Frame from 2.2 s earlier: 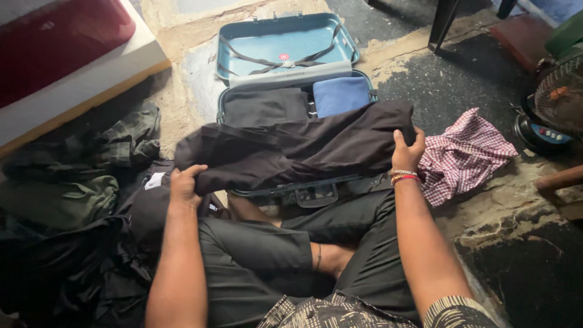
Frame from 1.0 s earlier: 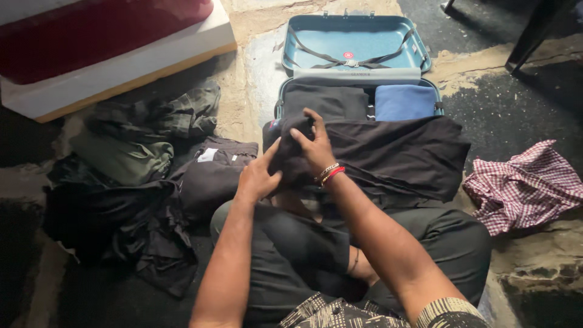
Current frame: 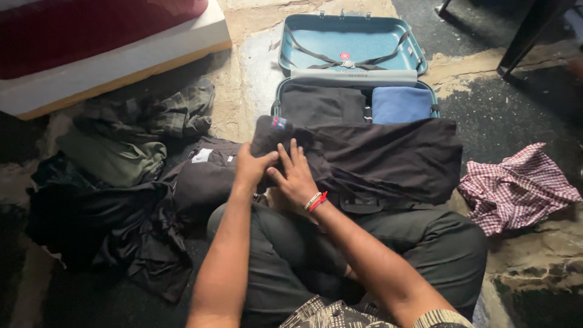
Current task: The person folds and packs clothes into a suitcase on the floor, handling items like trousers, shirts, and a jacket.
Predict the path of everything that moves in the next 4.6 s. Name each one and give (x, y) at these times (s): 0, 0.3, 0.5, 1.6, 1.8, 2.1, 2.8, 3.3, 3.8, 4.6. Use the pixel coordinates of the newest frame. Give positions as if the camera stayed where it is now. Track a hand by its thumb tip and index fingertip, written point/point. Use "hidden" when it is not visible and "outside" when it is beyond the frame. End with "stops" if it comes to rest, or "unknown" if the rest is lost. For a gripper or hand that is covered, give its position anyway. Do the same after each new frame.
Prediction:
black trousers: (360, 159) (354, 159) (359, 158) (371, 162) (373, 165) (370, 164) (341, 160) (353, 162) (365, 168) (349, 159)
left hand: (276, 153)/(263, 143) (268, 147)/(249, 137) (280, 157)/(268, 136) (310, 174)/(290, 133) (305, 159)/(294, 137) (308, 150)/(303, 147) (286, 139)/(275, 126) (293, 141)/(293, 141) (321, 160)/(312, 153) (318, 154)/(323, 139)
right hand: (270, 172)/(280, 144) (273, 170)/(282, 145) (293, 141)/(292, 132) (318, 138)/(329, 115) (310, 155)/(320, 132) (312, 155)/(318, 133) (305, 178)/(315, 150) (340, 158)/(344, 131) (328, 163)/(342, 136) (338, 146)/(352, 127)

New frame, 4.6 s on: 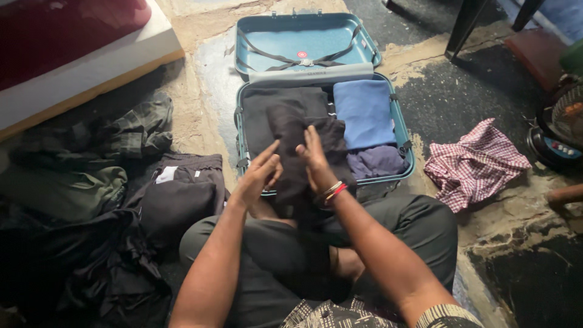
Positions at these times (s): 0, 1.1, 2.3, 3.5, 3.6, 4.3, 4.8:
black trousers: (310, 159) (345, 182) (347, 122) (339, 128) stops
left hand: (278, 159)/(281, 142) (330, 184)/(331, 160) (330, 150)/(325, 138) (346, 113)/(346, 95) (345, 110)/(345, 96) (341, 115)/(337, 99) (340, 115)/(334, 100)
right hand: (296, 148)/(309, 127) (360, 171)/(347, 164) (343, 119)/(361, 88) (343, 124)/(344, 108) (343, 127)/(346, 108) (329, 158)/(335, 130) (333, 153)/(339, 127)

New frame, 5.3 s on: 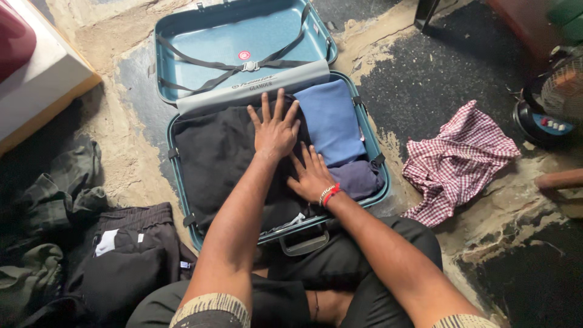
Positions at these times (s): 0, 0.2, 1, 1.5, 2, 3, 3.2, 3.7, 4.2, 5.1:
black trousers: (285, 157) (287, 155) (287, 161) (266, 157) (273, 144) stops
black and white T-shirt: (46, 314) (46, 314) (46, 314) (46, 314) (46, 314) (46, 314) (46, 314) outside outside outside
left hand: (299, 125)/(296, 104) (303, 138)/(301, 118) (307, 137)/(297, 118) (294, 187)/(283, 164) (274, 267)/(265, 239) (146, 295)/(103, 292) (136, 301)/(109, 295) outside (97, 327)/outside outside
right hand: (288, 180)/(291, 149) (288, 180)/(292, 152) (293, 183)/(293, 156) (279, 186)/(279, 160) (296, 210)/(289, 186) (297, 216)/(297, 199) (290, 217)/(289, 200) (283, 215)/(279, 196) (285, 217)/(285, 197) (270, 243)/(269, 224)

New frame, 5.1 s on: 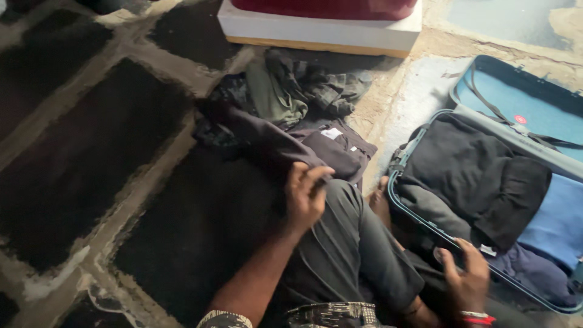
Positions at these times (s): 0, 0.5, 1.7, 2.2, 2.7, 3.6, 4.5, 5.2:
black and white T-shirt: (269, 146) (344, 204) (504, 271) (547, 179) outside (496, 233) (471, 219) (474, 218)
left hand: (326, 182)/(330, 170) (419, 288)/(438, 269) (370, 181)/(389, 169) (432, 50)/(419, 48) (412, 34)/(415, 21) (335, 174)/(323, 177) (369, 194)/(377, 187) (356, 187)/(342, 162)
right hand: (442, 252)/(457, 240) (391, 258)/(387, 237) outside outside outside outside (532, 288)/(577, 295) (543, 298)/(581, 293)

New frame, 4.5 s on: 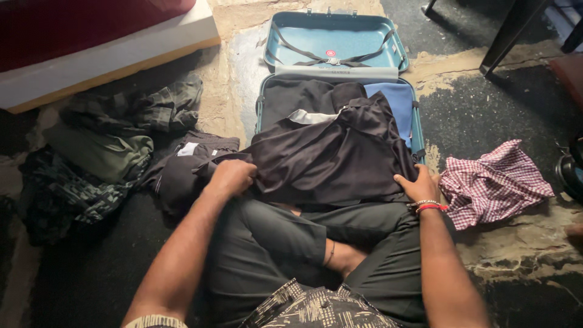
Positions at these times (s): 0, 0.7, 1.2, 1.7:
black and white T-shirt: (323, 157) (325, 154) (322, 147) (347, 139)
left hand: (248, 182)/(252, 172) (236, 181)/(213, 167) (194, 149)/(186, 137) (193, 119)/(191, 103)
right hand: (395, 178)/(420, 164) (404, 180)/(421, 162) (434, 178)/(434, 165) (536, 132)/(521, 115)

